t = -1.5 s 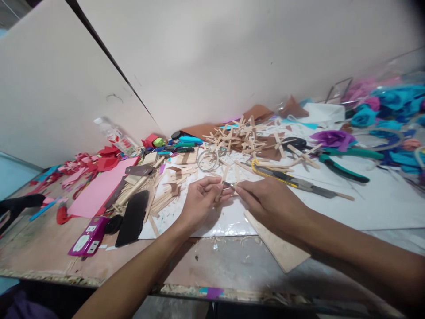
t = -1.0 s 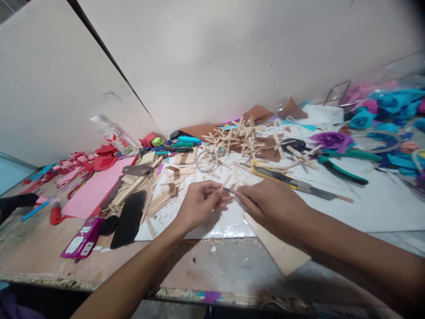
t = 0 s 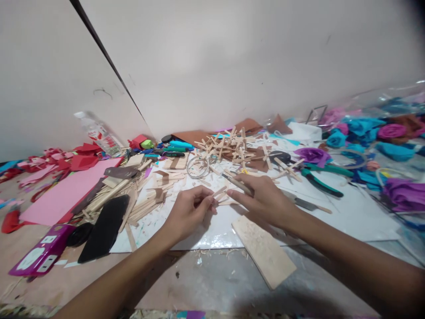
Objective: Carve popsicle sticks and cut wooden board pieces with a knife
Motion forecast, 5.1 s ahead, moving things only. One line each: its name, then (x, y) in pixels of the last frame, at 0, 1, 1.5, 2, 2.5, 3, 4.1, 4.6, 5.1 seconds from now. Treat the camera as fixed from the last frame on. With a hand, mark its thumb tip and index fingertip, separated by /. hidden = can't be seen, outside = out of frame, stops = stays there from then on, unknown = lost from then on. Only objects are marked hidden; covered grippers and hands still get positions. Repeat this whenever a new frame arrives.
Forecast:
slim craft knife with olive handle: (239, 184) (234, 193) (235, 190) (234, 191) (232, 194) (239, 186) (239, 193) (239, 194) (245, 202)
short popsicle stick piece: (219, 191) (222, 199) (221, 201) (222, 201) (223, 204) (219, 197) (204, 181) (205, 184) (211, 185)
left hand: (216, 197)/(216, 202) (227, 201)/(221, 209) (227, 202)/(220, 211) (226, 201)/(222, 212) (225, 204)/(222, 216) (224, 198)/(221, 206) (212, 187)/(203, 188) (209, 185)/(206, 192) (217, 191)/(209, 188)
right hand: (230, 190)/(237, 194) (224, 198)/(233, 208) (226, 198)/(234, 206) (228, 197)/(239, 207) (235, 201)/(241, 207) (237, 191)/(242, 199) (245, 199)/(235, 194) (246, 199)/(236, 194) (246, 206)/(253, 209)

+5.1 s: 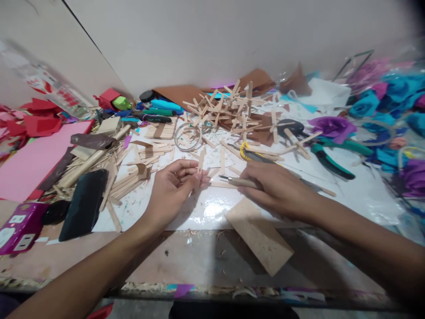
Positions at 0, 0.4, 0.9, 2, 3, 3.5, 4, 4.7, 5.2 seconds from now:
slim craft knife with olive handle: (240, 182) (253, 167) (246, 186) (250, 179) (242, 175) (239, 177) (236, 174) (236, 173) (230, 169)
short popsicle stick piece: (201, 164) (200, 165) (206, 168) (220, 173) (223, 177) (220, 176) (219, 175) (220, 174) (215, 172)
long thin popsicle stick: (224, 185) (228, 170) (222, 183) (229, 185) (231, 187) (228, 185) (227, 185) (226, 183) (221, 180)
left hand: (209, 172)/(199, 167) (211, 175)/(201, 170) (211, 180)/(208, 177) (222, 192)/(226, 184) (226, 194)/(231, 189) (225, 193)/(227, 184) (225, 192)/(227, 183) (225, 192)/(227, 185) (222, 189)/(220, 178)
right hand: (241, 187)/(247, 189) (245, 176)/(248, 181) (241, 193)/(235, 196) (235, 184)/(255, 198) (235, 188)/(250, 198) (234, 185)/(246, 196) (233, 185)/(239, 198) (232, 184)/(236, 196) (225, 183)/(225, 195)

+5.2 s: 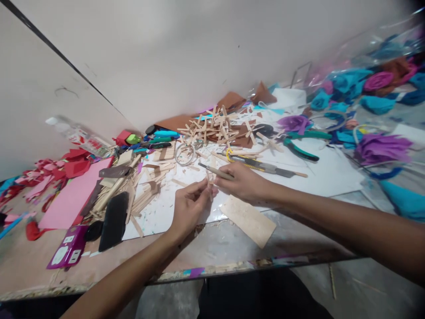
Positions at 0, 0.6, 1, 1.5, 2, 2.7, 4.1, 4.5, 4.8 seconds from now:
short popsicle stick piece: (208, 176) (208, 178) (210, 177) (209, 178) (212, 190) (208, 189) (213, 195) (212, 198) (217, 199)
long thin popsicle stick: (212, 182) (213, 184) (215, 181) (215, 183) (217, 194) (214, 194) (212, 202) stops
left hand: (214, 188)/(214, 181) (214, 188)/(215, 181) (214, 186)/(211, 176) (213, 190)/(207, 180) (217, 197)/(213, 200) (216, 199)/(213, 201) (223, 208)/(217, 208) (228, 210)/(216, 214) (228, 208)/(218, 211)
right hand: (216, 183)/(218, 193) (214, 182)/(218, 191) (214, 179)/(222, 187) (219, 185)/(223, 188) (222, 195)/(237, 202) (218, 196)/(229, 203) (221, 205)/(230, 212) (220, 209)/(235, 214) (225, 206)/(243, 207)

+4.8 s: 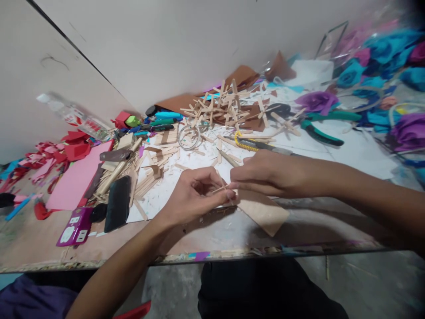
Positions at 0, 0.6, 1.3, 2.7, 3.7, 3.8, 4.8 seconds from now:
short popsicle stick piece: (224, 183) (220, 184) (223, 172) (210, 166) (208, 174) (208, 176) (210, 171)
long thin popsicle stick: (221, 189) (219, 191) (228, 178) (225, 165) (233, 169) stops
left hand: (237, 193)/(225, 196) (240, 196)/(223, 190) (240, 183)/(224, 178) (215, 167)/(217, 167) (213, 176)/(215, 167) (214, 178)/(216, 163) (219, 178)/(219, 177)
right hand: (234, 191)/(254, 193) (232, 193)/(246, 198) (236, 179)/(258, 184) (227, 162)/(249, 169) (234, 172)/(239, 174) (234, 172)/(239, 175) (234, 175)/(240, 177)

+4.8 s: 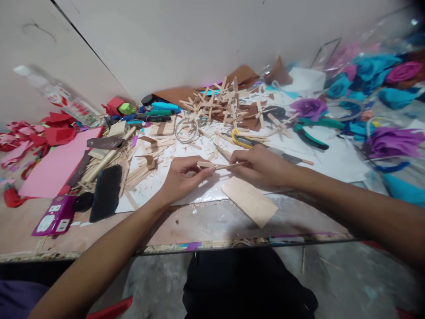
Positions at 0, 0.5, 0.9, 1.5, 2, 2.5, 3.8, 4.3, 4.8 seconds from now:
long thin popsicle stick: (228, 167) (226, 168) (231, 156) (233, 169) (233, 172) stops
left hand: (215, 171)/(215, 171) (215, 166)/(212, 169) (213, 163)/(209, 169) (218, 169)/(212, 165) (217, 172)/(217, 171) (214, 172)/(216, 174) (218, 175)/(212, 156) (216, 173)/(212, 157) (218, 174)/(214, 161)
right hand: (229, 169)/(234, 172) (230, 171)/(240, 176) (230, 162)/(240, 169) (229, 173)/(232, 178) (230, 178)/(237, 183) stops

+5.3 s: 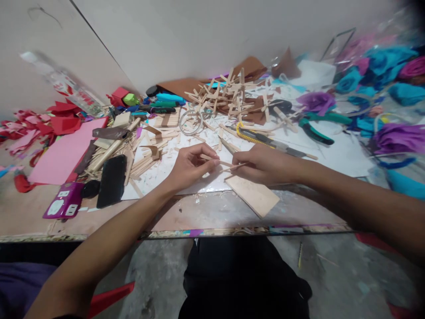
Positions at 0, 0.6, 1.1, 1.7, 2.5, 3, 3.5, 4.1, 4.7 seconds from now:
left hand: (222, 165)/(216, 161) (221, 166)/(217, 158) (219, 166)/(217, 157) (220, 165)/(217, 157) (221, 166)/(216, 158) (220, 168)/(218, 159) (220, 166)/(217, 158) (221, 163)/(218, 156) (222, 161)/(216, 149)
right hand: (235, 171)/(237, 174) (234, 171)/(237, 174) (235, 171)/(237, 174) (235, 171)/(237, 173) (235, 172)/(238, 174) (235, 172)/(237, 174) (235, 171)/(238, 174) (235, 171)/(238, 174) (234, 163)/(244, 170)

